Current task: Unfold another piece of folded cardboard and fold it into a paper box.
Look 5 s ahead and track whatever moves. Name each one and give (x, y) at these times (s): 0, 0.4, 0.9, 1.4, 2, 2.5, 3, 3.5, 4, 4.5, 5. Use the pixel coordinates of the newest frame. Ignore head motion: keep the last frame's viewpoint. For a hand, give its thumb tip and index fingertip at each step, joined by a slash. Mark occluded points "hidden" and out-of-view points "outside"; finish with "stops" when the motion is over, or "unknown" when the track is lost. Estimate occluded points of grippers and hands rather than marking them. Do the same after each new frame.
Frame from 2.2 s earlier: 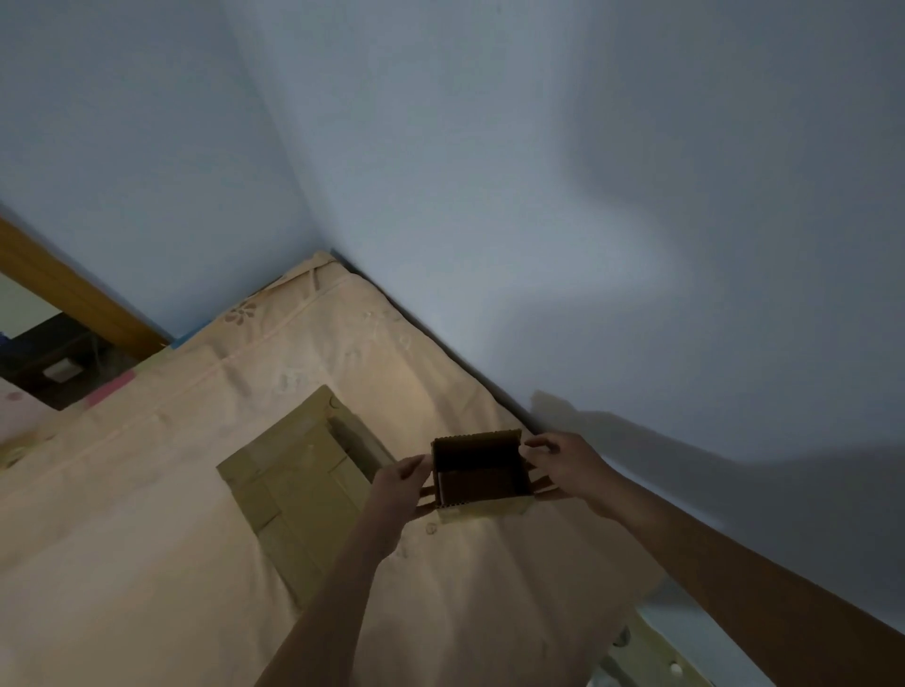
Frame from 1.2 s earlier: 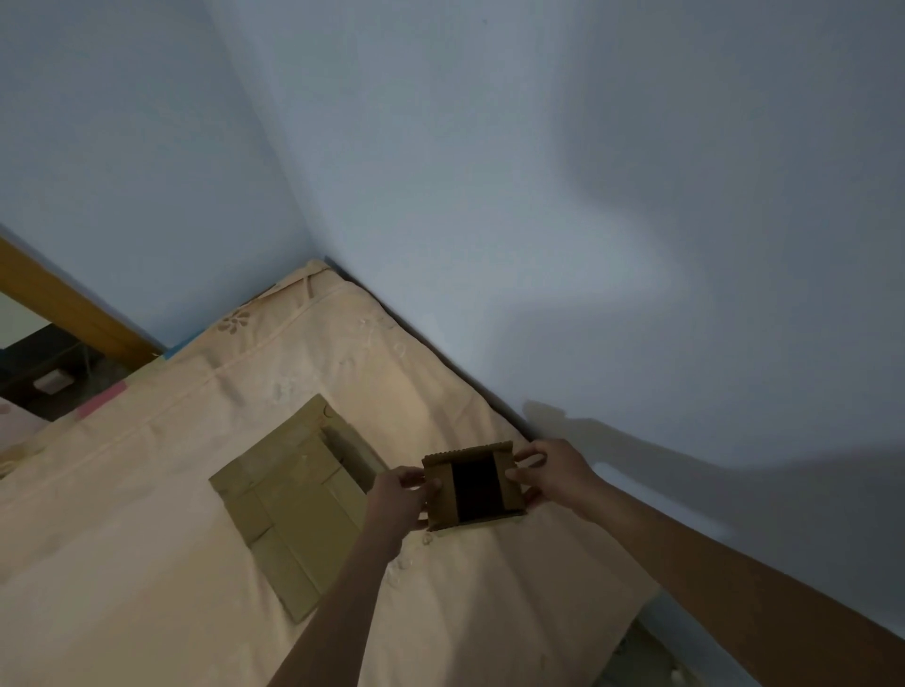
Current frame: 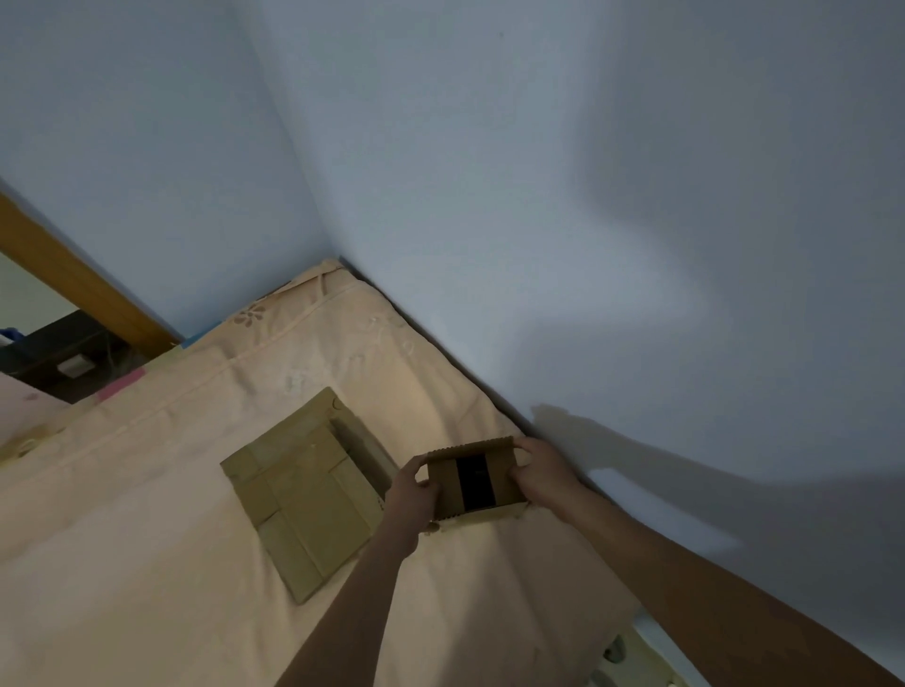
small brown cardboard box: (475, 483) (463, 506) (419, 572) (428, 596) (430, 605) (424, 617) (423, 628) (426, 619) (423, 614) (422, 618) (384, 598)
left hand: (434, 481)/(435, 454) (409, 508)/(406, 474) (369, 612)/(350, 571) (372, 640)/(368, 606) (369, 600)/(373, 603) (386, 633)/(367, 610) (384, 632)/(363, 607) (380, 626)/(366, 613) (394, 629)/(371, 606) (380, 641)/(364, 601) (375, 629)/(345, 594)
right hand: (513, 467)/(499, 443) (495, 483)/(477, 464) (439, 536)/(428, 507) (446, 557)/(440, 525) (430, 567)/(439, 526) (438, 573)/(436, 534) (442, 647)/(439, 537) (428, 591)/(436, 550) (424, 579)/(426, 560) (442, 616)/(423, 561) (421, 636)/(406, 550)

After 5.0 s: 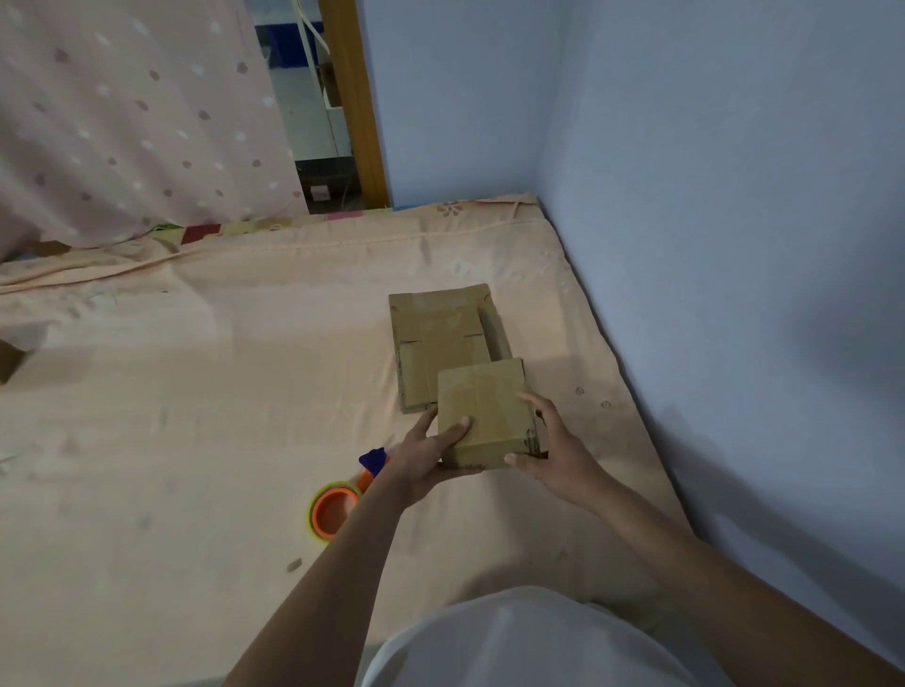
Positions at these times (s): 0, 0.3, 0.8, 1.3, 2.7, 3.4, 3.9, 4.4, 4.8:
small brown cardboard box: (486, 415) (491, 417) (482, 450) (484, 473) (487, 487) stops
left hand: (476, 423)/(452, 406) (481, 447)/(447, 399) (476, 489)/(450, 425) (476, 507)/(444, 442) (444, 479)/(444, 483) (451, 479)/(446, 482) (450, 481)/(445, 483) (447, 481)/(444, 482) (458, 450)/(435, 473)
right hand: (502, 452)/(520, 391) (507, 470)/(515, 429) (500, 495)/(521, 423) (499, 473)/(518, 438) (523, 477)/(527, 461) (520, 488)/(528, 483) (509, 449)/(530, 477) (519, 486)/(529, 485) (514, 486)/(528, 493)

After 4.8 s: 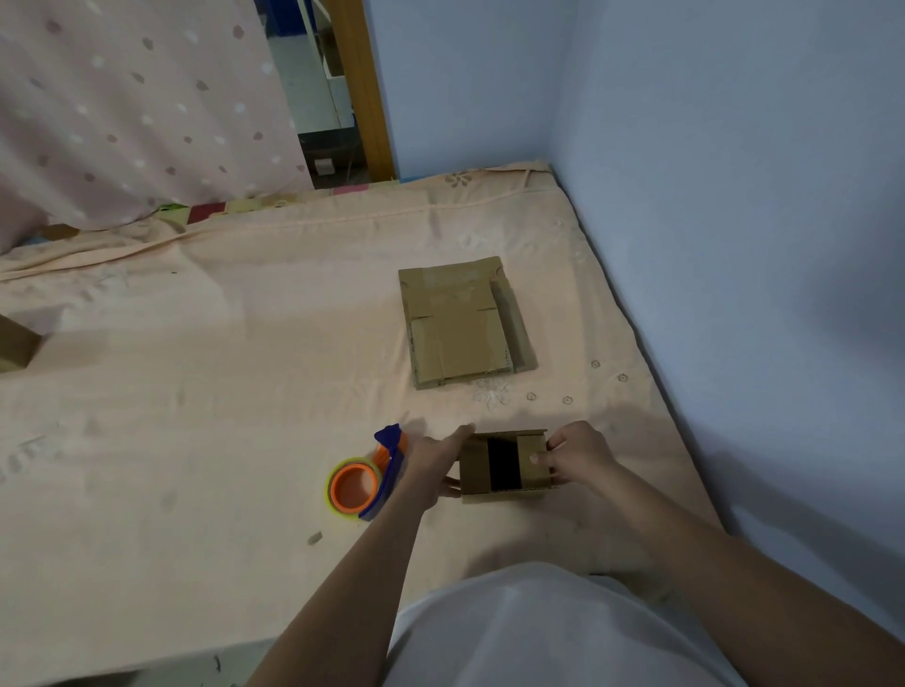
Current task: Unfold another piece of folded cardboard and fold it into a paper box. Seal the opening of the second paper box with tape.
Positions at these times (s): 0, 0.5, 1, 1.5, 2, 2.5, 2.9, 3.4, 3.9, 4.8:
small brown cardboard box: (505, 465) (504, 466) (504, 465) (488, 428) stops
orange and blue tape dispenser: (368, 476) (368, 476) (368, 476) (368, 476) (368, 476) (369, 468) (399, 418) (455, 382) (462, 392) (462, 395)
left hand: (474, 424)/(451, 448) (476, 449)/(460, 454) (483, 454)/(466, 432) (470, 420)/(449, 404) (427, 417)/(425, 422) (377, 491)/(375, 491) (374, 425)/(373, 429) (457, 414)/(439, 383) (452, 426)/(444, 386) (443, 418)/(462, 371)
right hand: (531, 460)/(545, 466) (521, 485)/(525, 448) (520, 456)/(532, 438) (506, 419)/(517, 402) (478, 453)/(485, 407) (478, 439)/(485, 400) (474, 430)/(480, 389) (478, 426)/(475, 393) (521, 369)/(512, 375) (518, 401)/(518, 395)

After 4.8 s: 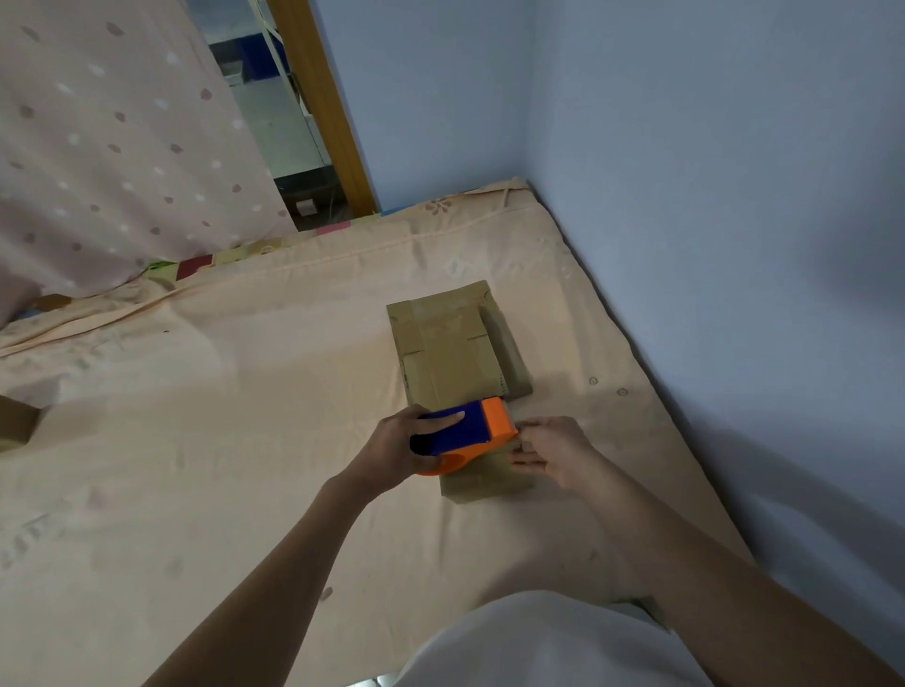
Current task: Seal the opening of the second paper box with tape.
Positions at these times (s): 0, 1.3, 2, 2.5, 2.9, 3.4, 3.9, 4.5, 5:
orange and blue tape dispenser: (458, 435) (461, 449) (471, 450) (475, 450) (478, 451) (476, 451) (420, 458) stops
left hand: (440, 461)/(455, 410) (437, 472)/(458, 424) (449, 468)/(473, 425) (455, 467)/(479, 425) (457, 466)/(480, 425) (456, 468)/(481, 426) (394, 477)/(425, 436) (403, 472)/(430, 435) (405, 473)/(431, 435)
right hand: (516, 433)/(515, 428) (538, 445)/(539, 440) (533, 444)/(544, 438) (536, 446)/(532, 450) (540, 454)/(540, 439) (528, 453)/(527, 449) (520, 449)/(527, 453) (494, 457)/(489, 431) (506, 473)/(518, 449)

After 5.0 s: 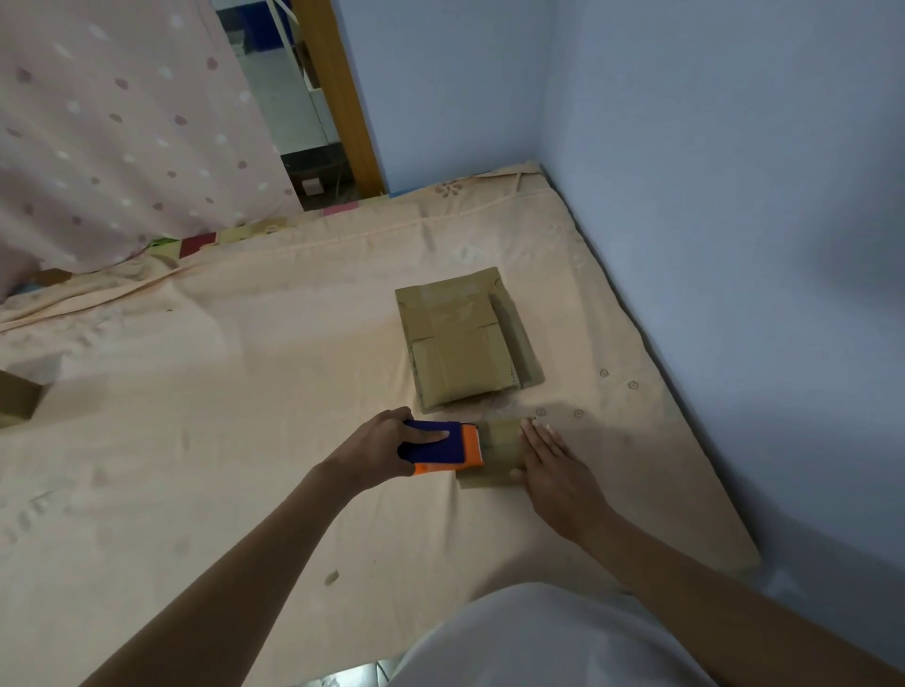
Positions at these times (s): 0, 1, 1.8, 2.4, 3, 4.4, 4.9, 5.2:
orange and blue tape dispenser: (433, 446) (428, 451) (412, 456) (415, 455) (404, 458) (388, 455) (399, 456) (404, 454)
left hand: (415, 460)/(442, 423) (402, 469)/(438, 431) (390, 474)/(420, 436) (391, 475)/(421, 436) (390, 495)/(411, 445) (368, 473)/(395, 437) (397, 460)/(418, 431) (403, 452)/(423, 429)
right hand: (517, 463)/(528, 439) (513, 471)/(504, 434) (479, 477)/(472, 440) (528, 464)/(525, 438) (484, 459)/(488, 433) (490, 469)/(472, 441) stops

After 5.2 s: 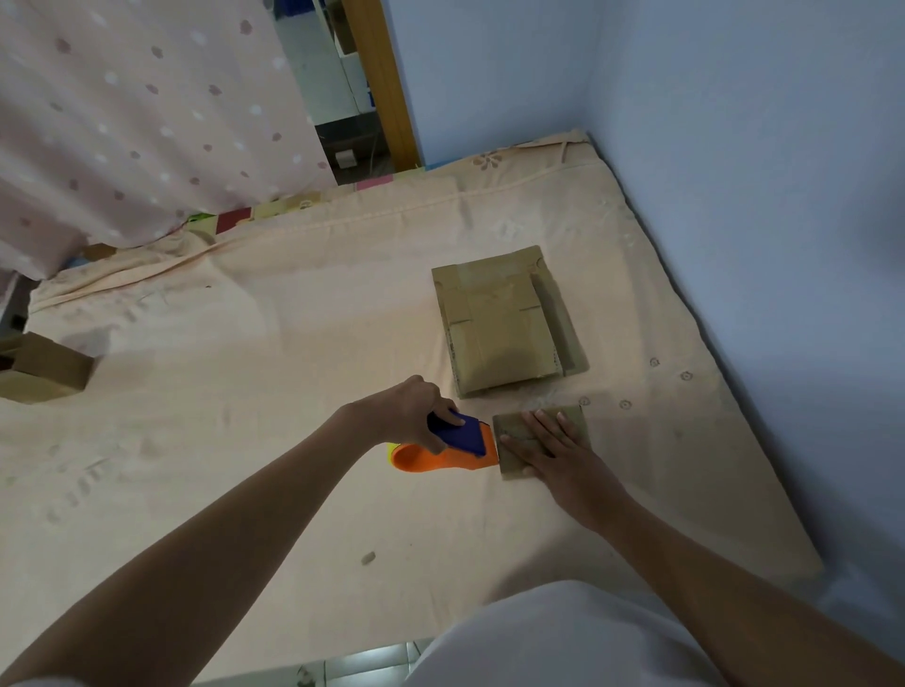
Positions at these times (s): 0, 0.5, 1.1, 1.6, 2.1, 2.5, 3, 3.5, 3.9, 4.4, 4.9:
orange and blue tape dispenser: (443, 443) (410, 449) (437, 450) (443, 462) stops
left hand: (443, 441)/(462, 418) (425, 441)/(435, 425) (452, 485)/(465, 452) (491, 475)/(506, 436) (492, 455)/(509, 452) (505, 433)/(500, 438) (523, 430)/(501, 432) (502, 430)/(498, 446) (501, 436)/(504, 462) (513, 423)/(510, 430) (530, 428)/(526, 423)
right hand: (529, 464)/(510, 432) (530, 470)/(509, 432) (528, 462)/(511, 434) (537, 465)/(508, 431) (535, 445)/(525, 405) (566, 418)/(568, 382) (553, 420)/(583, 415) (573, 420)/(582, 425) (525, 406)/(538, 426) (558, 382)/(547, 400) (572, 426)/(574, 410)

